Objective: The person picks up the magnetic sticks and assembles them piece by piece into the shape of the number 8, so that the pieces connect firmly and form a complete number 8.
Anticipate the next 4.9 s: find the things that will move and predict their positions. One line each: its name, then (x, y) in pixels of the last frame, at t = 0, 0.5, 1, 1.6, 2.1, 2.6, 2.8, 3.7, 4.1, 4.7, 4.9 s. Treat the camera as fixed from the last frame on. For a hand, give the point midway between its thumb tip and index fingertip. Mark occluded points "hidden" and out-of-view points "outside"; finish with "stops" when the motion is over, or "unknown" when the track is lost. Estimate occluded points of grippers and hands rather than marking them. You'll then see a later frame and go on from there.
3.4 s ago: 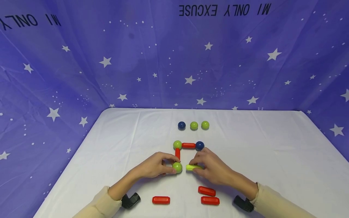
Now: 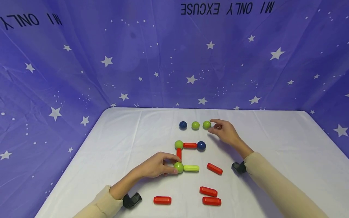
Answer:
green magnetic ball: (207, 125) (207, 125) (206, 127) (207, 127) (206, 129) (204, 141) (205, 147) (205, 166) stops
right hand: (209, 126) (207, 125) (207, 127) (207, 127) (205, 129) (204, 142) (206, 148) (204, 168) stops

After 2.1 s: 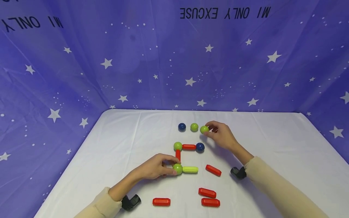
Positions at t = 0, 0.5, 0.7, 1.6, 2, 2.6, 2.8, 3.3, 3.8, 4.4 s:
green magnetic ball: (204, 130) (203, 142) (204, 148) (204, 167) stops
right hand: (204, 131) (203, 143) (204, 149) (203, 169) (202, 171) (203, 172) (203, 172) (203, 172) (205, 171) (215, 173)

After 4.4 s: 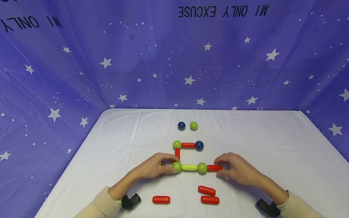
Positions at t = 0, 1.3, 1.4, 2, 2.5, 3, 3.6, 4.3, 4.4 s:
red magnetic stick: (215, 168) (212, 159) (211, 158) (205, 155) (203, 156) (202, 157) stops
right hand: (215, 171) (211, 159) (210, 157) (201, 152) (199, 154) (200, 157) stops

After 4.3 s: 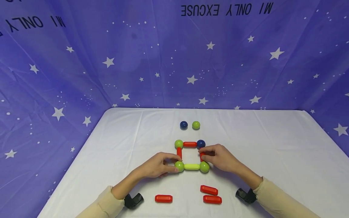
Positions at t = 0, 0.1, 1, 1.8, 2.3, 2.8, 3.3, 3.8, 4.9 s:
red magnetic stick: (164, 199) (164, 199) (164, 199) (164, 199) (164, 199) (164, 199) (164, 199) (164, 199) (169, 178)
left hand: (180, 169) (180, 169) (180, 168) (180, 168) (179, 167) (169, 173) (164, 192) (165, 199) (169, 178)
right hand: (199, 157) (199, 157) (201, 165) (202, 169) stops

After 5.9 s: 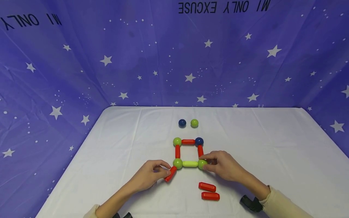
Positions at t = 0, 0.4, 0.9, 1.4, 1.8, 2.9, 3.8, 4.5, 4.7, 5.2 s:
red magnetic stick: (171, 174) (172, 175) (177, 177) stops
dark blue magnetic ball: (182, 123) (182, 123) (182, 123) (182, 123) (182, 123) (182, 123) (182, 122) (179, 122) (173, 124) (170, 147)
left hand: (170, 173) (171, 173) (174, 176) (177, 178) (177, 178) (183, 119) (182, 122) (178, 120) (173, 124) (169, 147)

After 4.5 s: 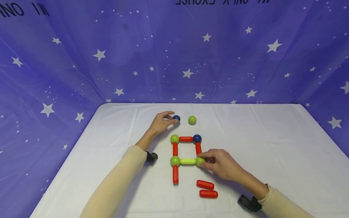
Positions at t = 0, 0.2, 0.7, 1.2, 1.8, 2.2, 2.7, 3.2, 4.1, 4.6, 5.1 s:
dark blue magnetic ball: (176, 119) (171, 122) (167, 145) (174, 177) (175, 191) stops
left hand: (175, 117) (171, 121) (167, 146) (174, 178) (175, 193) stops
right hand: (198, 163) (198, 163) (198, 163) (199, 163) (198, 163) (198, 163) (198, 163) (199, 163) (198, 163) (201, 164) (206, 185)

